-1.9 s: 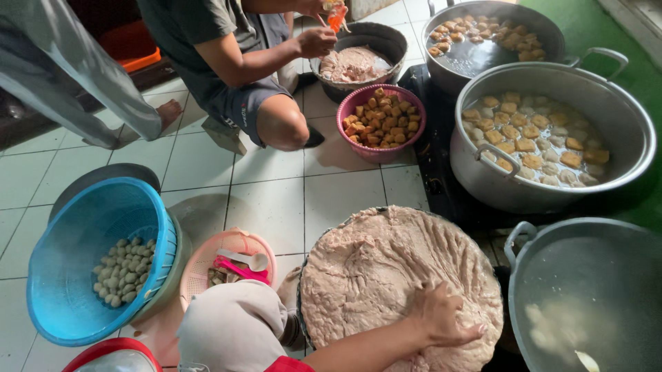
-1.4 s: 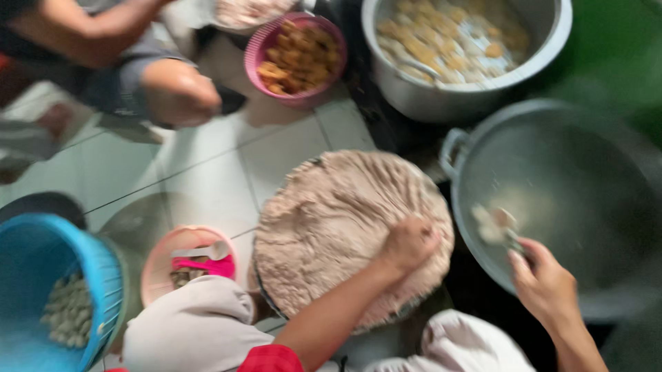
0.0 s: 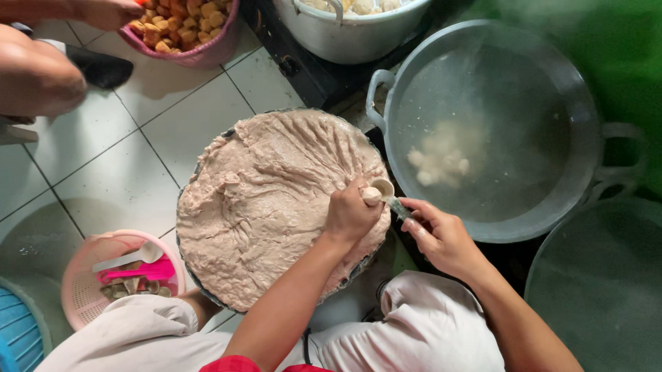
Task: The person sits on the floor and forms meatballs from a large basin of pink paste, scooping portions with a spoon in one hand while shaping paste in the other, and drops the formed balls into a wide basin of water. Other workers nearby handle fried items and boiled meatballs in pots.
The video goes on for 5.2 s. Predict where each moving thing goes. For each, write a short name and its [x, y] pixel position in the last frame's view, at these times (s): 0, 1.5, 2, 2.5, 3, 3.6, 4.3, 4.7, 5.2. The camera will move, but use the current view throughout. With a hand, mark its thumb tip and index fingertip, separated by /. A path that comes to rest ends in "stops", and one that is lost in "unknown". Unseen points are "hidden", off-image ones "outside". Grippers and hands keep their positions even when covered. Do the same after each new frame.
small metal scoop spoon: [394, 204] [396, 208] [398, 203] [427, 179] [419, 186] [395, 202] [388, 205] [435, 171] [435, 174]
handful of pink meat paste: [367, 194] [340, 201] [286, 177] [302, 171] [360, 185] [374, 187] [366, 193] [358, 187] [366, 192]
left hand: [382, 195]/[370, 188] [356, 203]/[350, 212] [304, 183]/[289, 170] [322, 172]/[295, 157] [372, 186]/[367, 177] [377, 193]/[369, 186] [377, 193]/[368, 186] [381, 198]/[369, 186] [381, 190]/[368, 191]
right hand: [410, 225]/[402, 203] [399, 226]/[402, 196] [404, 222]/[407, 197] [432, 202]/[439, 177] [427, 203]/[425, 192] [409, 212]/[400, 205] [402, 221]/[391, 205] [430, 185]/[433, 169] [437, 191]/[438, 178]

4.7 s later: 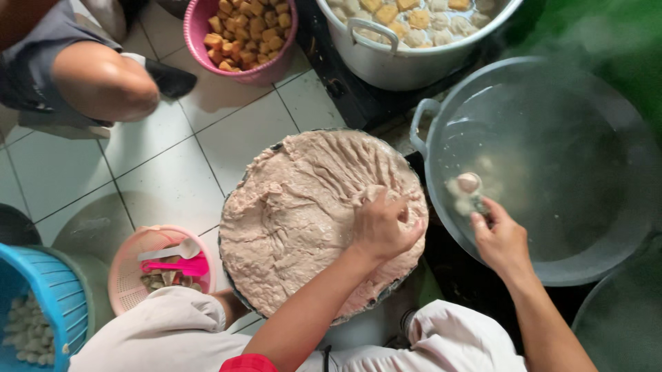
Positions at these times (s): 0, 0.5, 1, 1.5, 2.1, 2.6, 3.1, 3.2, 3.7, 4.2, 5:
small metal scoop spoon: [478, 202] [478, 205] [427, 239] [485, 212] [421, 240] [488, 202] [474, 212] [447, 229] [419, 241] [477, 204] [470, 203]
handful of pink meat paste: [398, 210] [405, 216] [408, 220] [403, 224] [402, 223] [285, 198] [385, 219] [389, 221] [401, 224] [393, 223] [390, 223]
left hand: [421, 223]/[409, 210] [421, 216]/[407, 216] [419, 222]/[412, 215] [426, 234]/[404, 230] [411, 225]/[401, 218] [310, 194]/[267, 185] [402, 215]/[388, 217] [406, 220]/[392, 221] [415, 225]/[406, 218] [414, 226]/[394, 223] [417, 233]/[396, 223]
right hand: [471, 216]/[476, 200] [479, 223]/[481, 209] [441, 253]/[430, 235] [479, 228]/[485, 210] [434, 255]/[420, 239] [485, 217]/[498, 198] [471, 233]/[472, 218] [458, 245]/[454, 233] [434, 258]/[422, 236] [474, 224]/[475, 204] [468, 220]/[471, 197]

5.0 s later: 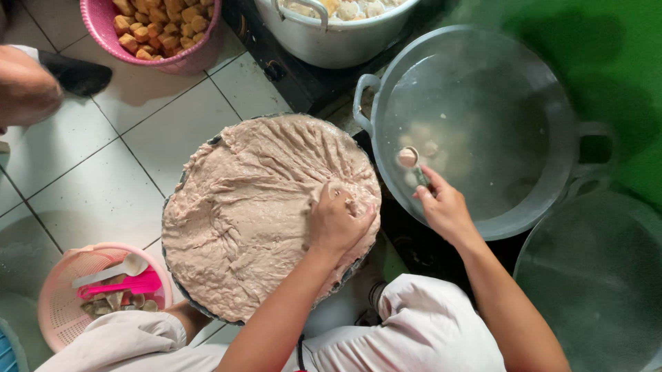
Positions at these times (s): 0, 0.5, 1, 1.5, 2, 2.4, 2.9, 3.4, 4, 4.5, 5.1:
small metal scoop spoon: [418, 173] [383, 210] [443, 192] [412, 207] [411, 208] [421, 205] [393, 221] [435, 193] [395, 212] [453, 180] [423, 185]
handful of pink meat paste: [345, 203] [356, 201] [361, 201] [368, 203] [368, 205] [367, 209] [373, 207] [366, 207] [353, 208] [221, 195] [218, 201]
left hand: [372, 208]/[351, 201] [368, 201]/[356, 193] [383, 214]/[365, 208] [382, 202]/[368, 198] [382, 206]/[367, 197] [383, 209]/[367, 207] [380, 209]/[370, 202] [383, 207]/[366, 207] [361, 202]/[356, 208] [242, 189]/[208, 180] [236, 193]/[202, 182]
right hand: [418, 189]/[419, 167] [394, 224]/[384, 206] [440, 205]/[442, 187] [424, 218]/[415, 204] [421, 222]/[411, 203] [430, 218]/[423, 200] [407, 231]/[393, 219] [438, 211]/[436, 196] [408, 221]/[396, 207] [447, 188]/[458, 172] [427, 215]/[433, 183]

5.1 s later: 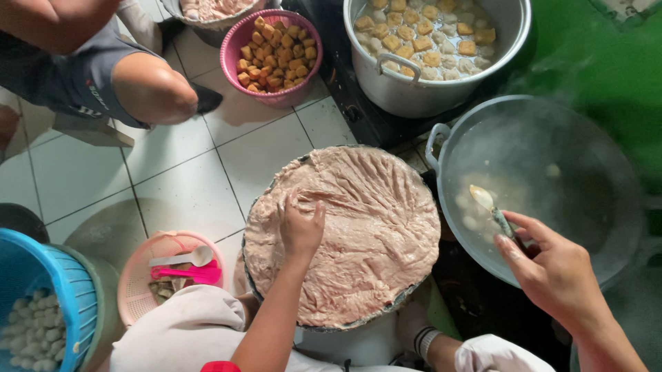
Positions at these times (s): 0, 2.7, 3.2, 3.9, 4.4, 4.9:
small metal scoop spoon: [499, 217] hidden hidden [487, 228] [450, 250] [506, 233]
handful of pink meat paste: [304, 208] [327, 210] [359, 207] [418, 227] [430, 236] [426, 231]
left hand: [320, 203]/[294, 189] [342, 215]/[328, 194] [381, 216]/[353, 190] [434, 230]/[425, 230] [440, 235]/[434, 231] [443, 239]/[426, 230]

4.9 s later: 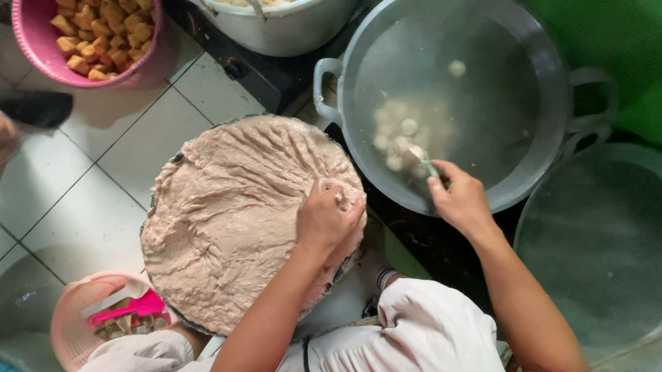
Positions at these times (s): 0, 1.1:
small metal scoop spoon: [428, 166] [398, 140]
left hand: [360, 201]/[342, 196] [346, 195]/[347, 200]
right hand: [430, 178]/[435, 159] [399, 151]/[403, 132]

